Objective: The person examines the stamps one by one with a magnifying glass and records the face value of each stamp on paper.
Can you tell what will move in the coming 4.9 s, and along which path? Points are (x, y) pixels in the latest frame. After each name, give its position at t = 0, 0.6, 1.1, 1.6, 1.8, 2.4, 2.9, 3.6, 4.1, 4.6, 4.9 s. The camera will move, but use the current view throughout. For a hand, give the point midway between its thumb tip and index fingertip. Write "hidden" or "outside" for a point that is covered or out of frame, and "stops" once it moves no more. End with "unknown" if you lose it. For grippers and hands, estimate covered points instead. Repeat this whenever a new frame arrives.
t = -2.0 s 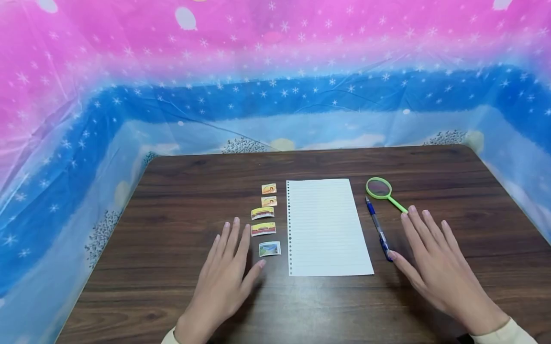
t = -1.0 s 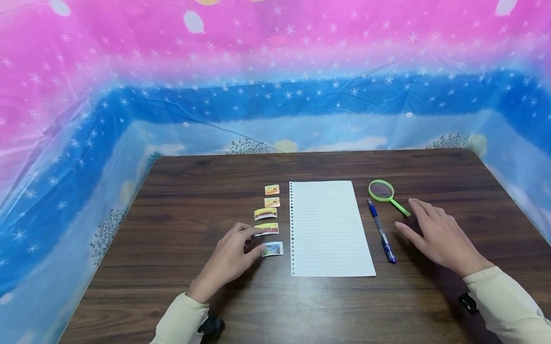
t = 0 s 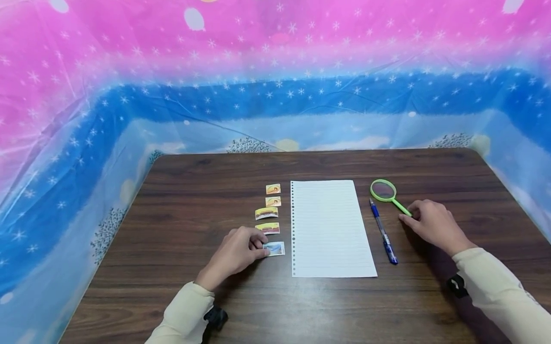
green magnifying glass: (388, 195) (389, 195) (389, 193) (372, 194) (364, 197) (333, 211) (312, 226) (295, 244) (291, 247) (290, 246) (301, 238)
right hand: (392, 214) (396, 213) (397, 210) (384, 210) (376, 211) (349, 222) (329, 233) (315, 246) (311, 248) (312, 248) (320, 243)

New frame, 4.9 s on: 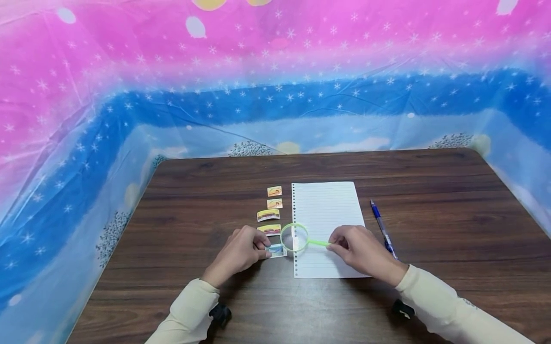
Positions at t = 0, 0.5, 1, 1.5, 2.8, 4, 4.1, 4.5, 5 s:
green magnifying glass: (302, 239) (325, 224) (353, 206) (378, 198) (394, 202) stops
left hand: (266, 247) (265, 248) (266, 248) (266, 248) (266, 248) (269, 244) (272, 243) (287, 241) (305, 248)
right hand: (321, 244) (343, 231) (368, 217) (390, 212) (404, 216) (390, 219) (385, 223) (376, 232) (375, 233)

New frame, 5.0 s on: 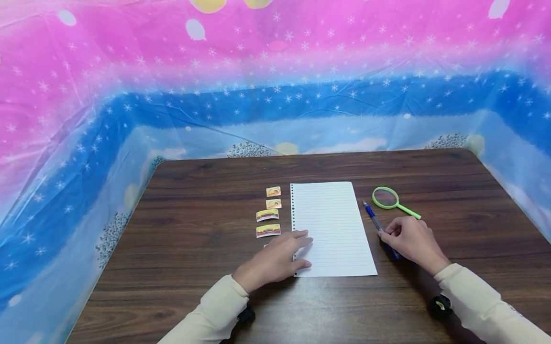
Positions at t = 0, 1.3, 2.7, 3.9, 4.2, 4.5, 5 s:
blue ballpoint pen: (381, 229) (383, 212) (389, 198) (365, 183) (359, 182) (351, 182) (336, 184)
right hand: (372, 232) (377, 213) (377, 195) (343, 186) (336, 186) (326, 186) (313, 189)

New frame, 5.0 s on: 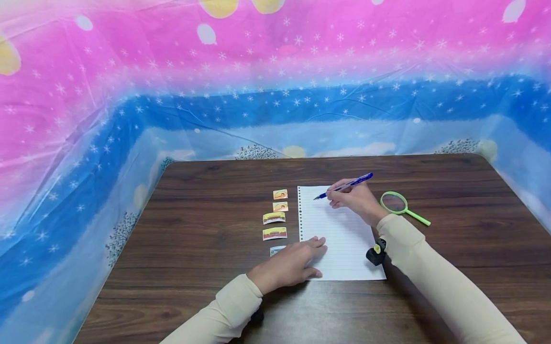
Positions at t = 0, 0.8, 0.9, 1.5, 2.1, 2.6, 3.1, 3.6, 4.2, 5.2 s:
blue ballpoint pen: (343, 187) (334, 193) (334, 193) (335, 195) stops
right hand: (320, 192) (312, 198) stops

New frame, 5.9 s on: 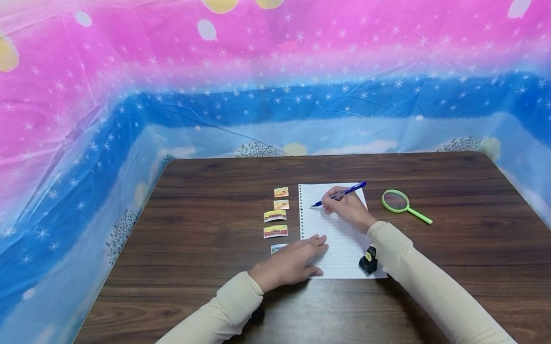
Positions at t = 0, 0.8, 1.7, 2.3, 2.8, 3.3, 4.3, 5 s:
blue ballpoint pen: (339, 195) (342, 193) (341, 194) (342, 194) (343, 192) (343, 192) (346, 191) (361, 190)
right hand: (316, 199) (319, 196) (318, 198) (319, 198) (320, 196) (320, 195) (322, 194) (337, 191)

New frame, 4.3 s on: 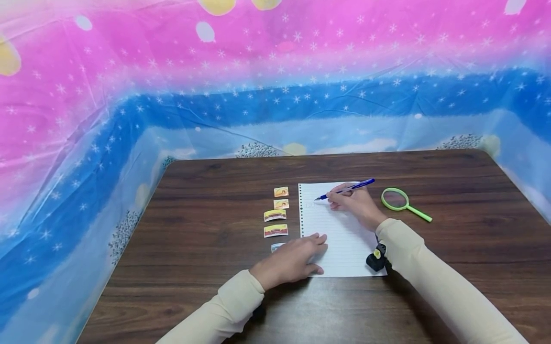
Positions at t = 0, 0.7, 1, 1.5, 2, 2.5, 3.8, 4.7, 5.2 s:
blue ballpoint pen: (345, 190) (360, 189) (370, 190) (386, 197) (398, 203) (407, 210) (397, 236) stops
left hand: (319, 255) (301, 236) (290, 234) (274, 229) (268, 228) stops
right hand: (321, 193) (337, 190) (348, 191) (365, 195) (380, 200) (391, 207) (386, 235) (387, 230) (407, 217)

